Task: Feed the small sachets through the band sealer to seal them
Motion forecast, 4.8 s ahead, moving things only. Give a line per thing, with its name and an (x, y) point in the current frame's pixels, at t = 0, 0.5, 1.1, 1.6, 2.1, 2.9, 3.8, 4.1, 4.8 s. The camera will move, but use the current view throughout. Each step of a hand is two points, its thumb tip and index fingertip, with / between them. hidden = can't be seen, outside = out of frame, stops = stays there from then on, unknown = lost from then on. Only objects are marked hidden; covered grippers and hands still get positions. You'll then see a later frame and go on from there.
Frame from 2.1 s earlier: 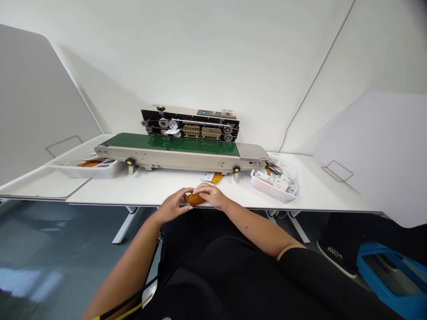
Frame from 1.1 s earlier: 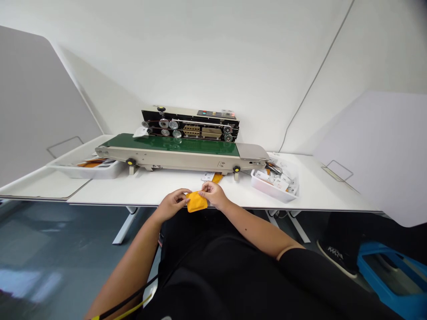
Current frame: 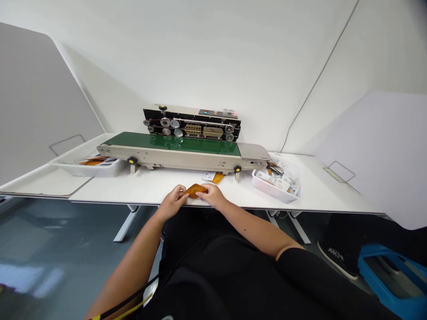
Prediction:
orange sachet: (196, 190) (213, 161) (233, 140) (232, 139) (226, 138) (163, 137) stops
white printed sachet: (208, 176) (208, 176) (208, 176) (208, 176) (208, 176) (205, 186) (190, 194) (192, 194) (191, 187)
right hand: (195, 194)/(196, 191) (217, 164)/(222, 158) (240, 140)/(245, 136) (239, 140)/(246, 136) (235, 137)/(242, 136) (203, 190)/(201, 181) (198, 192)/(197, 188) (198, 191)/(200, 186) (200, 191)/(200, 183)

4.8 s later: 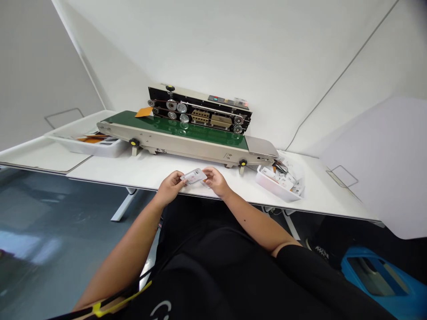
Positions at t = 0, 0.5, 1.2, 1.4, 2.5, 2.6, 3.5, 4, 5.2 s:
white printed sachet: (193, 176) (216, 152) (238, 131) (234, 128) (231, 129) (226, 128) stops
orange sachet: (203, 176) (203, 176) (203, 176) (203, 176) (203, 176) (203, 176) (202, 181) (203, 179) (205, 186)
left hand: (188, 180)/(184, 180) (193, 186)/(193, 184) (191, 187)/(193, 186) (191, 187)/(193, 187) (190, 189)/(192, 189) (190, 189)/(192, 189) (191, 188)/(194, 188) (191, 185)/(191, 177) (202, 176)/(199, 178)
right hand: (203, 181)/(203, 172) (220, 153)/(222, 155) (241, 131)/(242, 129) (237, 130)/(239, 128) (239, 126)/(242, 127) (240, 129)/(241, 130) (203, 183)/(197, 179) (204, 181)/(198, 179) (210, 177)/(213, 178)

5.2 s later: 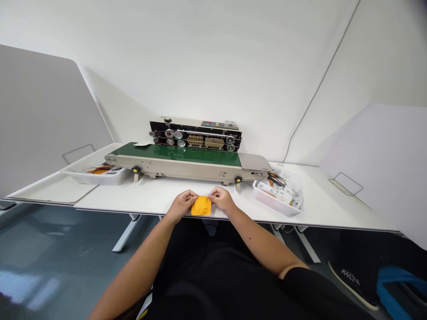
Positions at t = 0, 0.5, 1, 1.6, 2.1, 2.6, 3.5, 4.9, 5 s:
orange sachet: (202, 206) (202, 192) (232, 150) (236, 142) (241, 147) (228, 148) (155, 141) stops
white printed sachet: (201, 205) (201, 205) (201, 205) (201, 205) (201, 205) (201, 205) (197, 205) (196, 198) (198, 197)
right hand: (207, 197)/(211, 198) (203, 200)/(203, 195) (232, 154)/(235, 157) (242, 145)/(243, 148) (244, 147)/(248, 146) (233, 147)/(236, 146) (204, 199)/(202, 199) (205, 200)/(204, 199) (205, 199)/(206, 200)

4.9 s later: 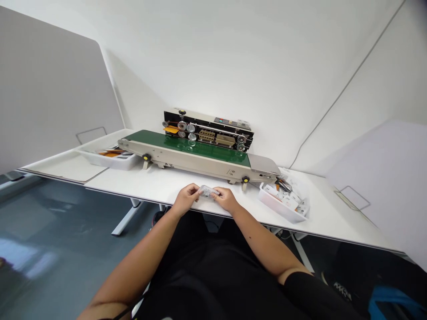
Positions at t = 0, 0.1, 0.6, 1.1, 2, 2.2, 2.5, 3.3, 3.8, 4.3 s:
white printed sachet: (206, 191) (207, 190) (209, 190) (207, 193) (213, 183) (236, 151) (247, 150) (207, 144) stops
right hand: (211, 195)/(210, 194) (211, 194)/(212, 195) (217, 187)/(217, 188) (211, 196)/(211, 193) (214, 185)/(215, 182) (240, 154)/(241, 152) (253, 147)/(254, 147) (287, 167)/(288, 163) (276, 189)/(277, 191) (278, 187)/(274, 184)

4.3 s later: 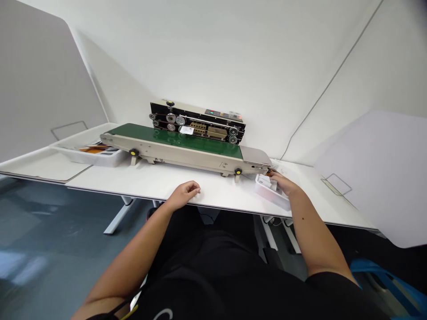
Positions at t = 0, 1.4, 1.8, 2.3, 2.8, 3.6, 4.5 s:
bunch of sachets: hidden (283, 169) (297, 155) (202, 186) (211, 184) stops
orange sachet: hidden (291, 162) (310, 149) (198, 186) (203, 189) (200, 186) (242, 139)
left hand: (200, 190)/(199, 191) (199, 191)/(199, 193) (198, 191)/(198, 193) (200, 191)/(199, 178) (205, 197)/(206, 183) (200, 188)/(202, 184) (199, 189)/(202, 184)
right hand: (269, 178)/(266, 175) (282, 170)/(290, 164) (293, 155)/(310, 148) (208, 192)/(200, 186) (206, 197)/(201, 188) (208, 188)/(205, 185) (244, 147)/(243, 147)

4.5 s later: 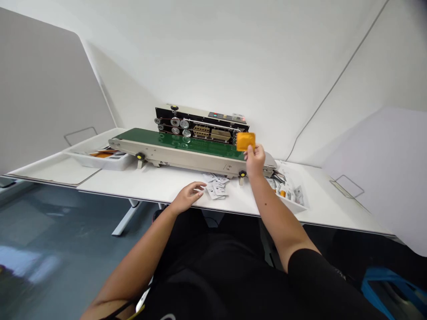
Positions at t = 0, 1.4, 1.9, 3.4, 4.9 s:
orange sachet: (246, 141) (235, 141) (219, 138) stops
white printed sachet: hidden hidden (209, 195) (209, 192) (220, 140)
right hand: (249, 149)/(247, 149) (237, 142)/(239, 140) (209, 199)/(209, 186) (211, 193)/(208, 189) (230, 141)/(231, 139)

